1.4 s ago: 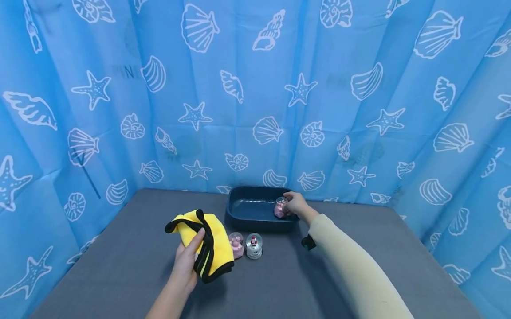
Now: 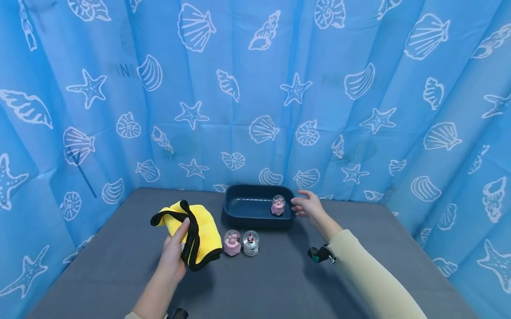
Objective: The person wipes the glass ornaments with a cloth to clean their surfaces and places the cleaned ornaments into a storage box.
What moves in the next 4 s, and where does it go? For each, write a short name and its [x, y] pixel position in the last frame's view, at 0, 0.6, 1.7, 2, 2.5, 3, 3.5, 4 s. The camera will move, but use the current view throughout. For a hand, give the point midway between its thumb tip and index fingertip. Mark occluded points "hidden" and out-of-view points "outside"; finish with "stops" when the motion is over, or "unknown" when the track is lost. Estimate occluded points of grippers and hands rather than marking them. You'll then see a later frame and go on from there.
right hand: [301, 195] [299, 208] [274, 225] [266, 232] [257, 238] [254, 243] [254, 249] [257, 248]

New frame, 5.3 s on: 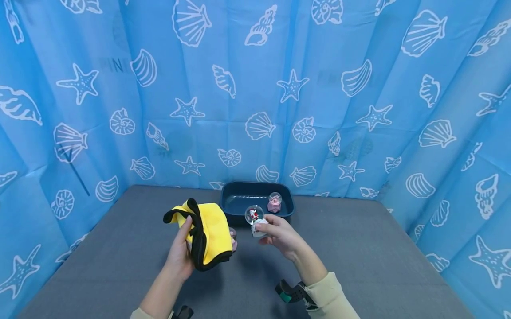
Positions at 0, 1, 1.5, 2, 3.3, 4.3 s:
yellow cloth with black trim: [204, 233] [216, 237] [219, 235] [221, 233] [218, 243] [216, 241]
snow globe with white base: [256, 221] [239, 227] [243, 236] hidden [234, 234] [235, 233]
left hand: [199, 216] [215, 220] [232, 228] [231, 223] [231, 228] [223, 223]
right hand: [259, 224] [249, 221] [242, 226] [236, 226] [235, 233] [241, 230]

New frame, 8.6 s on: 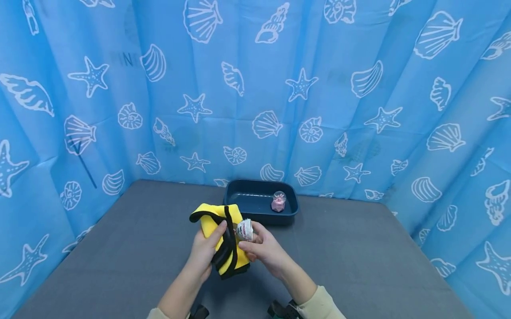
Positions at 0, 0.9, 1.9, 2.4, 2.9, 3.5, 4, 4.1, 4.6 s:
snow globe with white base: [243, 231] [248, 233] [247, 241] [246, 235] [243, 236] [243, 231] [241, 238] stops
left hand: [230, 221] [231, 222] [225, 218] [232, 223] [228, 222] [224, 220] [230, 225] [228, 225] [218, 221]
right hand: [245, 231] [252, 222] [247, 229] [248, 229] [244, 228] [245, 229] [237, 238] [237, 238] [241, 234]

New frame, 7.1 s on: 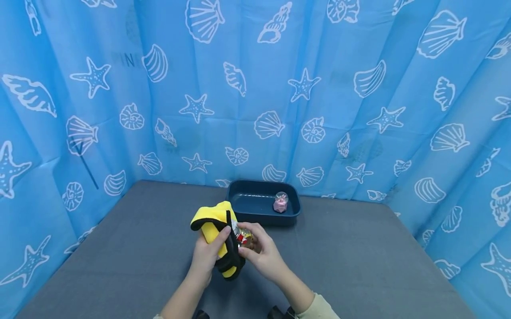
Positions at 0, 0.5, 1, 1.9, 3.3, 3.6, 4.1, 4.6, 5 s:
yellow cloth with black trim: [219, 236] [218, 237] [217, 238] [220, 234] [225, 242] [228, 243] [227, 243] [231, 243] [227, 243]
snow globe with white base: [243, 236] [238, 235] [239, 237] [240, 233] [253, 235] stops
left hand: [226, 224] [223, 224] [219, 221] [226, 223] [233, 224] [240, 226] [238, 227] [245, 228] [239, 229]
right hand: [242, 236] [239, 233] [243, 236] [242, 231] [258, 228] stops

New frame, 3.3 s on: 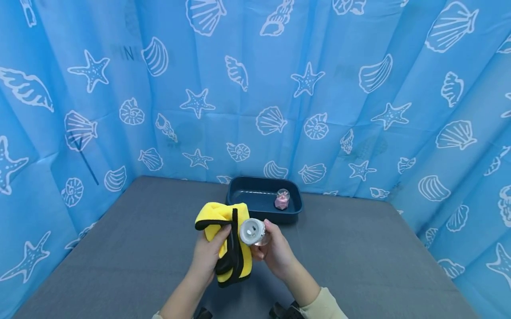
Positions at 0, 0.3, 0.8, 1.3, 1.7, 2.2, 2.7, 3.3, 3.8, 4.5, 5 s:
yellow cloth with black trim: [226, 240] [229, 241] [228, 241] [232, 241] [228, 242] [235, 247] [231, 242] [228, 242] [226, 243] [216, 242] [212, 243]
snow globe with white base: [255, 233] [256, 236] [257, 232] [259, 236] [256, 235] [259, 234] [257, 231] [254, 229] [253, 227] [266, 208] [270, 197]
left hand: [234, 222] [241, 224] [239, 225] [246, 227] [240, 227] [246, 230] [240, 226] [237, 224] [230, 223] [217, 221] [212, 221]
right hand: [260, 226] [259, 228] [264, 228] [261, 229] [262, 228] [264, 226] [263, 224] [262, 220] [265, 218] [276, 197] [277, 190]

